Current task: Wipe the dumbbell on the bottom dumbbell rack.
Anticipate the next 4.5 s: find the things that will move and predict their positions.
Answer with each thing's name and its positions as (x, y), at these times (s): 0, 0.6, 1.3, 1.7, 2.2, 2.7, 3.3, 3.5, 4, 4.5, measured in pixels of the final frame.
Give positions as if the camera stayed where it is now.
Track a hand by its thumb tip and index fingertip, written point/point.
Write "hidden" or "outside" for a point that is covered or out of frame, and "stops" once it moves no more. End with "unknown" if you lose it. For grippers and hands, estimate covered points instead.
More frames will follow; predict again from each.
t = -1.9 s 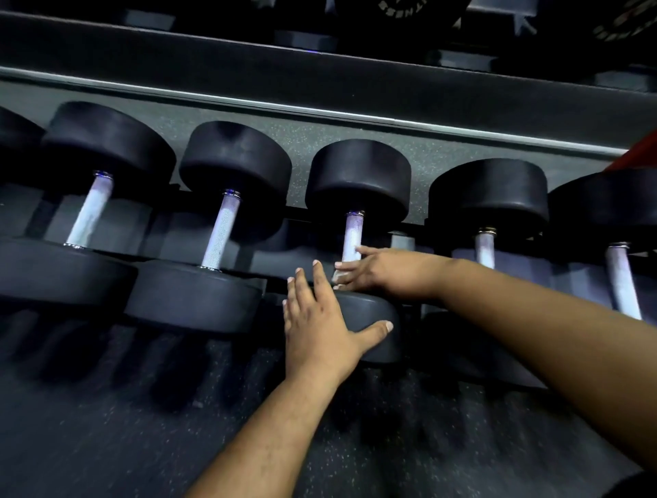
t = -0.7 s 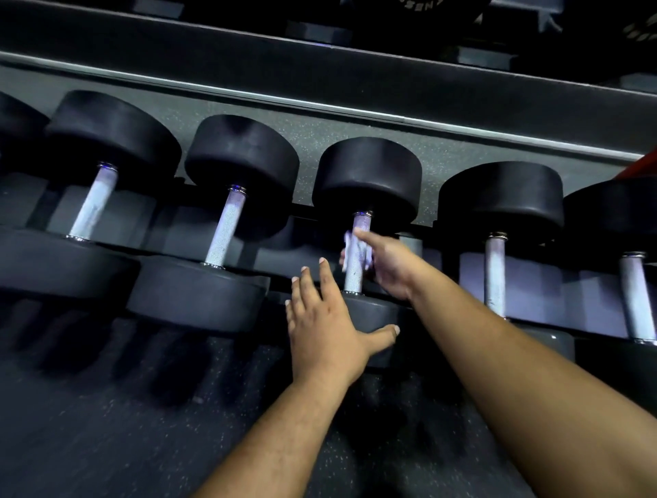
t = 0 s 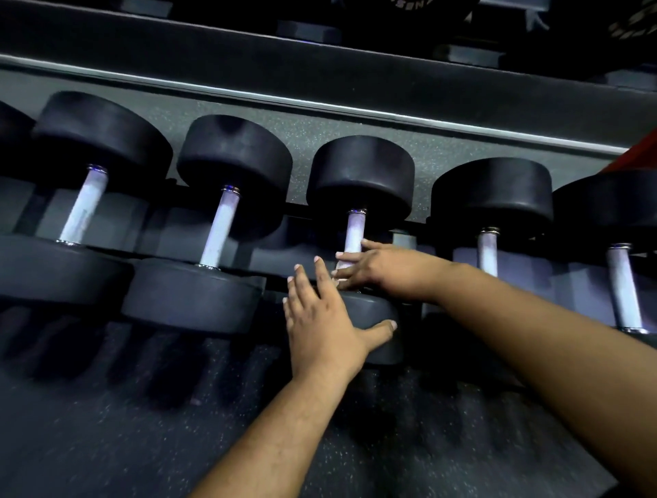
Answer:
white wet wipe: (336, 277) (472, 272) (483, 258) (485, 263) (502, 280) (501, 289) (480, 259) (508, 258) (486, 276) (510, 283)
left hand: (395, 317)/(310, 252) (572, 339)/(477, 268) (572, 343)/(475, 268) (567, 346)/(469, 270) (572, 349)/(468, 273) (571, 347)/(470, 272) (570, 347)/(474, 272) stops
right hand: (361, 283)/(332, 285) (508, 282)/(478, 274) (509, 270)/(469, 259) (521, 279)/(470, 271) (517, 289)/(493, 266) (493, 292)/(497, 301) (476, 245)/(475, 246) (503, 239)/(499, 242) (478, 260)/(479, 269) (506, 264)/(506, 277)

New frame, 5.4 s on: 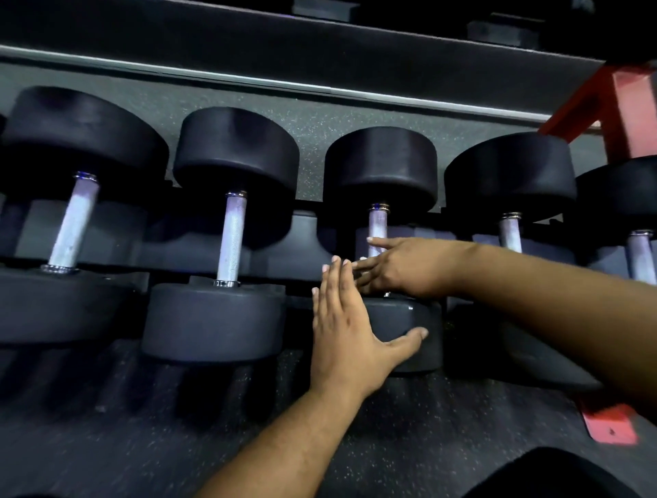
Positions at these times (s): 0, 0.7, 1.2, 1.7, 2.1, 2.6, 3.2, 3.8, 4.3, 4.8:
white wet wipe: hidden (358, 237) (379, 244) (379, 283) (392, 282) (387, 234) (490, 276) (488, 258) (536, 257) (518, 240)
left hand: (427, 327)/(342, 255) (426, 325)/(348, 254) (434, 327)/(330, 272) (431, 336)/(335, 270) (432, 334)/(337, 271) (430, 334)/(337, 271) (570, 317)/(454, 305) (600, 322)/(471, 308) (590, 333)/(469, 309) (594, 332)/(469, 309)
right hand: (386, 285)/(354, 290) (394, 241)/(362, 230) (390, 266)/(377, 241) (386, 289)/(392, 305) (393, 282)/(388, 296) (386, 233)/(382, 218) (522, 274)/(485, 275) (533, 269)/(493, 251) (564, 262)/(533, 254) (515, 239)/(509, 229)

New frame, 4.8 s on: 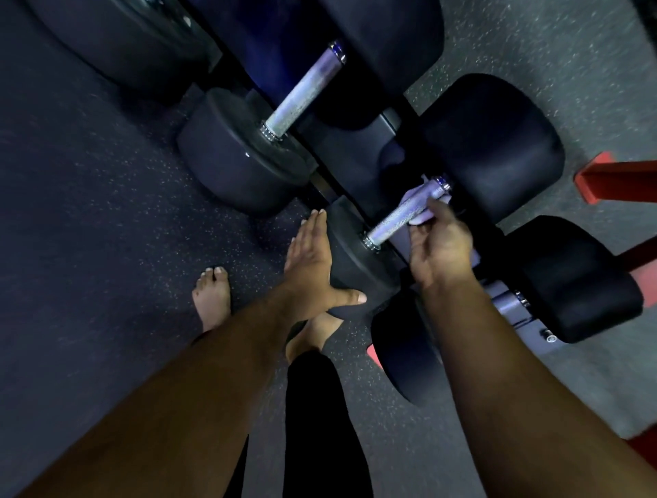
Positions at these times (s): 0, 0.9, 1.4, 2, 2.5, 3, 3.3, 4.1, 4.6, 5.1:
white wet wipe: (420, 205) (409, 195) (388, 237) (376, 223) (390, 216) (384, 210) (379, 244) (404, 213) (410, 213) (389, 242)
right hand: (420, 202)/(425, 191) (405, 184)/(408, 186) (382, 235)/(375, 242) (389, 257)/(367, 235) (402, 255)/(379, 224) (377, 233)/(357, 201) (384, 261)/(367, 241) (403, 208)/(406, 206) (412, 211)/(405, 206) (381, 245)/(373, 243)

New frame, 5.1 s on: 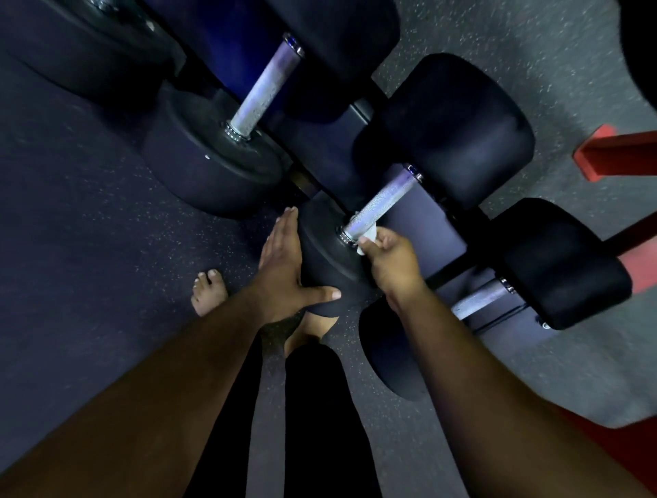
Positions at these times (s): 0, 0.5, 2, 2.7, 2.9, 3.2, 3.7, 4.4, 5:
white wet wipe: (365, 235) (388, 216) (490, 321) (496, 308) (461, 327) (475, 307) (477, 296) (451, 306) (495, 304)
left hand: (342, 294)/(293, 208) (340, 294)/(292, 206) (434, 378)/(392, 300) (449, 384)/(395, 302) (446, 384)/(396, 302) stops
right hand: (357, 239)/(350, 237) (376, 222)/(366, 223) (489, 338)/(489, 315) (495, 309)/(497, 305) (456, 331)/(445, 322) (462, 313)/(472, 314) (475, 296)/(473, 294) (468, 318)/(453, 287) (483, 308)/(485, 302)

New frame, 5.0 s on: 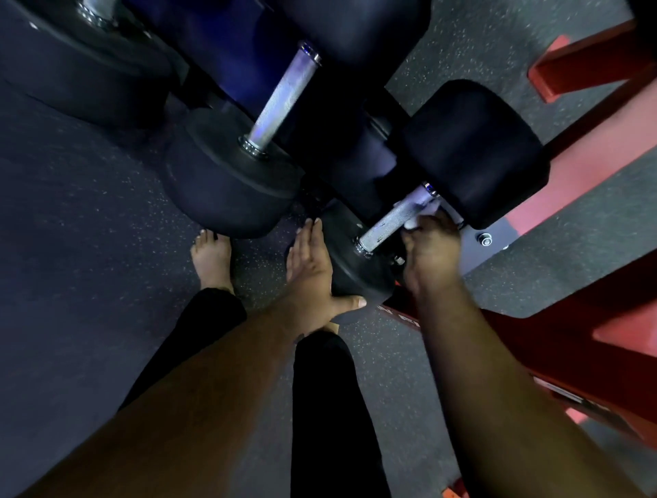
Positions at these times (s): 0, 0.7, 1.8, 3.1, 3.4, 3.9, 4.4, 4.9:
white wet wipe: (421, 214) (409, 231) (352, 234) (395, 216) (379, 245) (382, 259) hidden hidden
left hand: (366, 300)/(315, 218) (366, 299)/(315, 215) (366, 300)/(316, 218) (365, 300)/(317, 219) (364, 299)/(316, 219) (373, 294)/(330, 226) unknown
right hand: (410, 220)/(411, 213) (400, 242)/(391, 252) (372, 243)/(357, 218) (391, 220)/(388, 212) (387, 244)/(386, 223) (391, 272)/(381, 248) unknown

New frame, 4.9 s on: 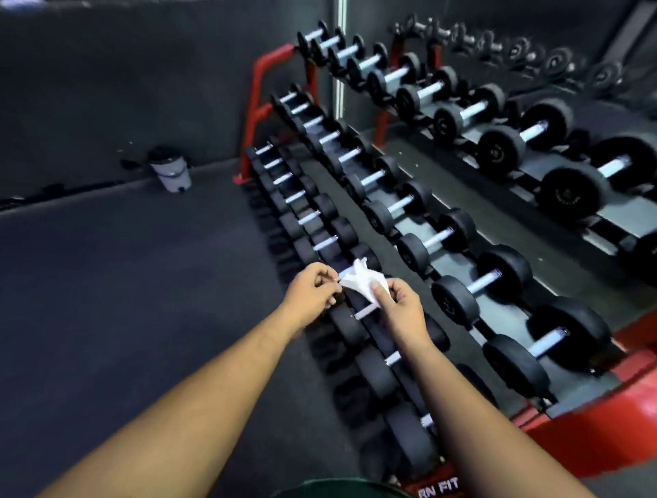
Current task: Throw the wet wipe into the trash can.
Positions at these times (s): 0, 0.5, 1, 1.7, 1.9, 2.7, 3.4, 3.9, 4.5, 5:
white wet wipe: (363, 280) (220, 264) (200, 227) (173, 209) (144, 194) (143, 151) (100, 128) (100, 108) (97, 104) (93, 86)
left hand: (337, 290)/(336, 284) (220, 268)/(209, 274) (210, 224)/(210, 239) (165, 208)/(150, 217) (145, 195)/(150, 213) (132, 153)/(135, 156) (105, 137)/(104, 136) (99, 112)/(98, 114) (89, 104)/(90, 104) (86, 85)/(88, 86)
right hand: (373, 285)/(375, 297) (236, 277)/(246, 259) (210, 244)/(210, 247) (183, 211)/(190, 215) (143, 207)/(153, 209) (153, 150)/(153, 151) (100, 128)/(109, 129) (103, 101)/(109, 107) (106, 105)/(105, 101) (94, 83)/(98, 87)

